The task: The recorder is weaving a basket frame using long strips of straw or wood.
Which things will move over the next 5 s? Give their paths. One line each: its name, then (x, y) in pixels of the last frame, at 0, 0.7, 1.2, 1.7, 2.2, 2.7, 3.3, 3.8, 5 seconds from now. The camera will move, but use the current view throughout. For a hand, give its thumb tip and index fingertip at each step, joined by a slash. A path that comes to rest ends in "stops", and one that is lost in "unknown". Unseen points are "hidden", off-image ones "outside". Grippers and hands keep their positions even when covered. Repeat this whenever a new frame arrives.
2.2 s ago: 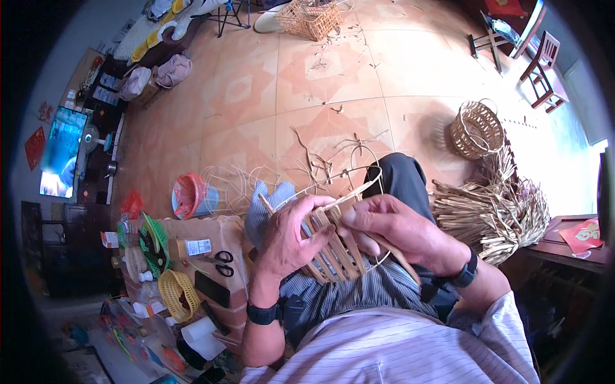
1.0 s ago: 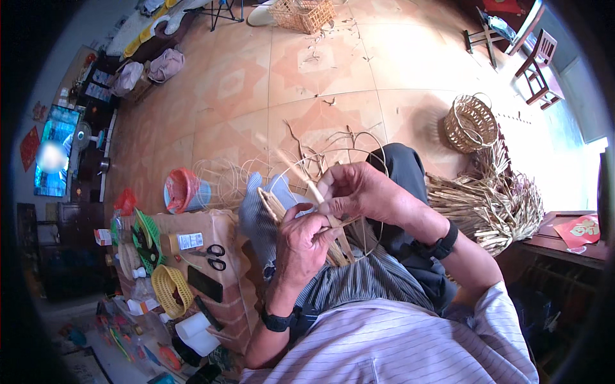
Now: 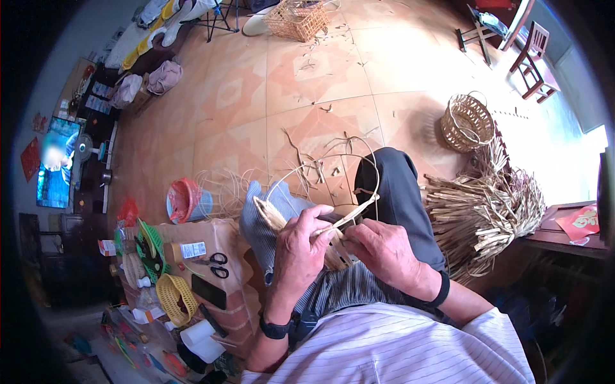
long pale straw strip: hidden hidden hidden hidden hidden (481, 222) (464, 219) (405, 215) (378, 216)
left hand: (331, 230)/(327, 210) (327, 229)/(324, 218) (304, 231)/(299, 226) (294, 233)/(290, 227) (295, 231)/(290, 228) (292, 232)/(288, 229) (289, 237)/(284, 233) (323, 231)/(319, 226) (331, 226)/(326, 224)
right hand: (349, 249)/(354, 236) (364, 247)/(366, 250) (426, 222)/(427, 221) (477, 245)/(478, 241) (479, 238)/(482, 233) (468, 235)/(468, 233) (411, 202)/(411, 203) (346, 236)/(347, 228) (365, 253)/(367, 243)

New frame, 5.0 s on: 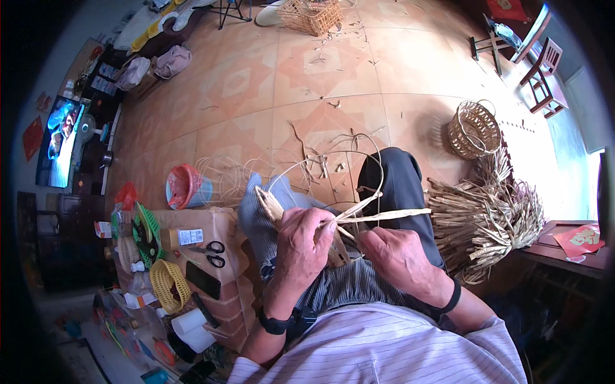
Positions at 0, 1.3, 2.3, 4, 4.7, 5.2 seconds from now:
long pale straw strip: (382, 216) (386, 214) (364, 207) (374, 167) (374, 187) (370, 192)
left hand: (334, 223)/(329, 220) (334, 225)/(329, 222) (341, 227)/(336, 214) (343, 230)/(342, 215) (346, 217)/(338, 213) (338, 173)/(324, 176)
right hand: (366, 253)/(368, 242) (342, 247)/(351, 238) (347, 194)/(351, 187) (365, 215)/(368, 233) (369, 256)/(359, 239) (367, 252)/(369, 245)

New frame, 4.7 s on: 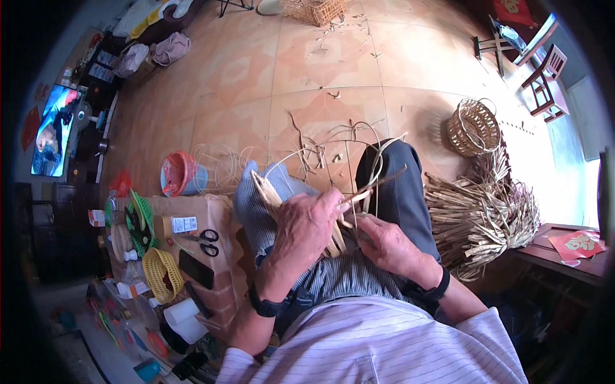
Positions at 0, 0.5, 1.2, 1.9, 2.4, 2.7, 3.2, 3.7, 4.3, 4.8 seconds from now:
long pale straw strip: (373, 178) (369, 182) (362, 184) (351, 246) (338, 165) (339, 161) (317, 97) (314, 150) (349, 192) (353, 180)
left hand: (344, 207)/(336, 202) (338, 162)/(322, 163) (334, 159)/(320, 161) (334, 180)/(323, 174) (327, 210)/(322, 205) (328, 204)/(319, 203) (338, 207)/(331, 207) (330, 208)/(326, 208) (329, 206)/(326, 201) (331, 203)/(331, 192)
right hand: (365, 248)/(356, 230) (363, 244)/(366, 237) (354, 253)/(361, 257) (355, 260)/(359, 282) (332, 187)/(328, 213) (328, 180)/(326, 206) (334, 198)/(335, 173) (318, 190)/(322, 183) (367, 185)/(376, 179) (343, 227)/(349, 216)

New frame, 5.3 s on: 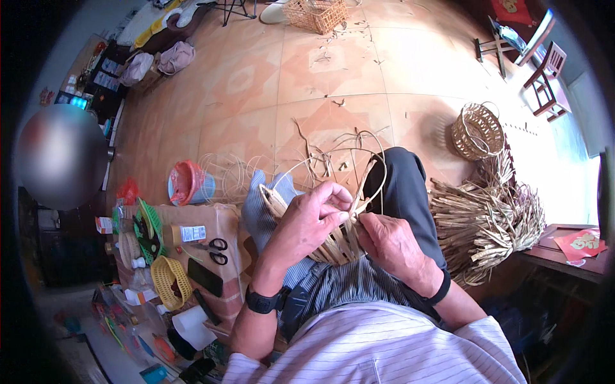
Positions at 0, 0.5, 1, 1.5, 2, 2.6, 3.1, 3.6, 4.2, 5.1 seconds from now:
long pale straw strip: (359, 194) (360, 195) (359, 194) (362, 196) (365, 219) (348, 203) (349, 198) (385, 162) (374, 178) (359, 220)
left hand: (341, 216)/(343, 201) (343, 217)/(346, 203) (343, 218)/(345, 203) (345, 218)/(345, 202) (346, 217)/(346, 201) (344, 217)/(338, 200) (344, 222)/(334, 206) (347, 222)/(344, 211) (347, 219)/(346, 209) (351, 225)/(349, 212)
right hand: (359, 238)/(363, 228) (364, 233)/(361, 221) (350, 236)/(361, 230) (367, 232)/(374, 229) (376, 225)/(370, 227) (348, 217)/(353, 197) (355, 188)/(356, 180) (338, 206)/(339, 198) (351, 242)/(357, 221) (368, 233)/(373, 226)

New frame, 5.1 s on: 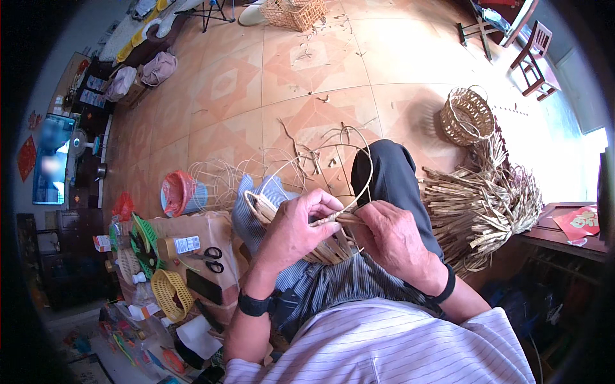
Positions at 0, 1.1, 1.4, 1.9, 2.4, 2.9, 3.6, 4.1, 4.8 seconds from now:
long pale straw strip: (348, 218) (352, 198) (377, 173) (352, 180) (389, 216) (367, 219) stops
left hand: (340, 224)/(337, 210) (345, 225)/(342, 210) (343, 222)/(343, 213) (323, 222)/(318, 218) (318, 218)/(307, 219) (311, 217)/(297, 220) (309, 216)/(295, 220) stops
right hand: (358, 231)/(362, 223) (351, 182)/(360, 171) (371, 215)/(380, 208) (341, 238)/(351, 233) (447, 221)/(445, 230) (467, 239)/(477, 239) (476, 251)/(476, 247) (463, 244)/(463, 245) (443, 253)/(446, 252)

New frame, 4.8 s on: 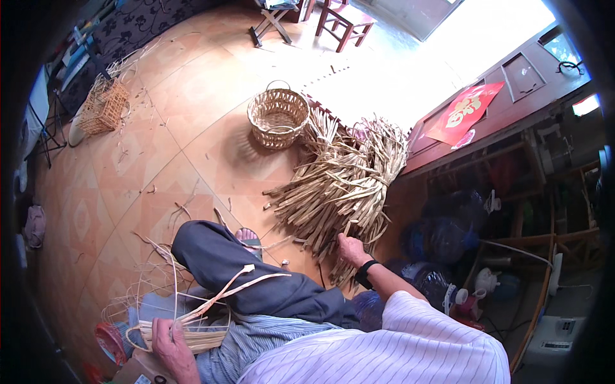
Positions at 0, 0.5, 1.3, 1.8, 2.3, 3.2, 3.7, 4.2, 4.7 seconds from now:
long pale straw strip: hidden hidden hidden hidden hidden hidden hidden (328, 210) (316, 237)
right hand: (339, 245)/(341, 242) (329, 211)/(328, 209) (318, 192)/(318, 191) (315, 192)/(314, 190) (308, 203)/(307, 200) (298, 190)/(300, 190) (320, 228)/(321, 227) (313, 228)/(313, 226) (271, 251)/(274, 255)

